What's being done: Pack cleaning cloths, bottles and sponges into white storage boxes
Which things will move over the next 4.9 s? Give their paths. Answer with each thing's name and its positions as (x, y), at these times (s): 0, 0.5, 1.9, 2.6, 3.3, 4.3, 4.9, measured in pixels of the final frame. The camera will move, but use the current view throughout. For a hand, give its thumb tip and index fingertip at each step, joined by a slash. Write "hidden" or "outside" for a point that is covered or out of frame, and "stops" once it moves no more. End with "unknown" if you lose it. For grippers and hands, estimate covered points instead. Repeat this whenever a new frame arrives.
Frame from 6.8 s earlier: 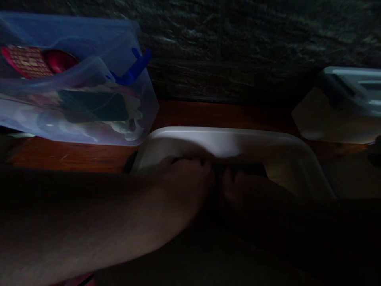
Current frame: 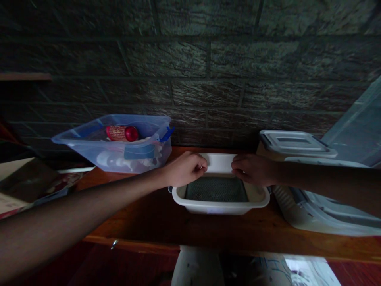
red bottle with white label: (122, 133) (122, 133) (122, 133) (122, 133) (122, 133) (116, 134) (108, 110)
left hand: (203, 170)/(207, 174) (203, 168)/(207, 173) (127, 115)/(135, 120) unknown
right hand: (234, 171)/(239, 177) (233, 169)/(238, 174) (222, 136)/(227, 139) (213, 131)/(215, 131) (204, 140)/(205, 141) (122, 140)/(128, 134) (122, 122)/(125, 113)

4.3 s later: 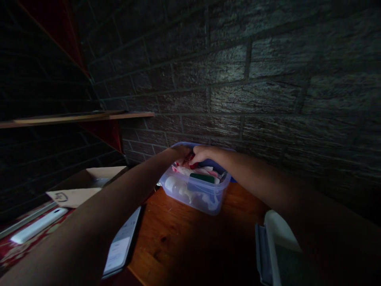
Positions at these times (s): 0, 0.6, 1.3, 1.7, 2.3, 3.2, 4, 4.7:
red bottle with white label: (189, 161) (195, 143) hidden hidden hidden hidden hidden hidden
right hand: (190, 166)/(194, 160) (199, 152)/(200, 143) outside/(367, 130) outside unknown

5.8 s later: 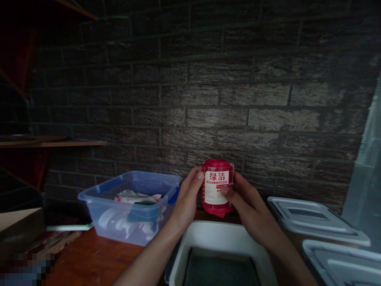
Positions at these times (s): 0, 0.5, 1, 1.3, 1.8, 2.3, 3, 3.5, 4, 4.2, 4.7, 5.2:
left hand: (203, 173)/(211, 170) (219, 187)/(217, 167) (224, 188)/(220, 165) (224, 189)/(220, 166) (221, 186)/(216, 166) (219, 185)/(217, 167) (221, 184)/(219, 167) (215, 182)/(216, 165) (218, 184)/(218, 169) (219, 183)/(219, 171) stops

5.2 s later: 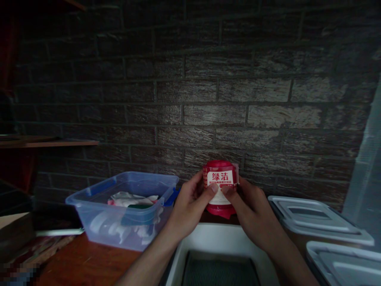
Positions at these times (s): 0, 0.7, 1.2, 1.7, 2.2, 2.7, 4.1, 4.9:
left hand: (220, 184)/(220, 170) (214, 184)/(218, 168) (216, 184)/(220, 168) (224, 192)/(226, 172) (218, 189)/(222, 175) (223, 189)/(225, 175) stops
right hand: (225, 186)/(217, 178) (230, 184)/(219, 176) (226, 185)/(219, 179) (222, 191)/(222, 191) (224, 192)/(219, 191) (224, 187)/(221, 189) (226, 190)/(220, 189) (226, 189)/(222, 192)

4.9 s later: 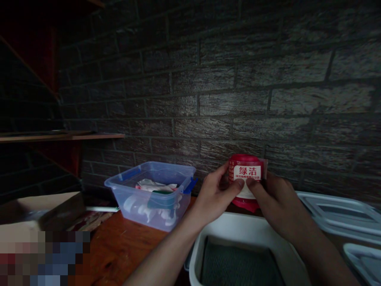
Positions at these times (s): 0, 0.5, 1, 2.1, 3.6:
red bottle with white label: (246, 182) (247, 181) (246, 181) (239, 177) (235, 176)
left hand: (249, 180)/(249, 165) (241, 173)/(246, 163) (239, 174)/(245, 161) (243, 177)/(241, 167) (228, 173)/(237, 162)
right hand: (250, 179)/(245, 182) (249, 177)/(243, 176) (248, 177)/(242, 176) (247, 183)/(237, 169) unknown

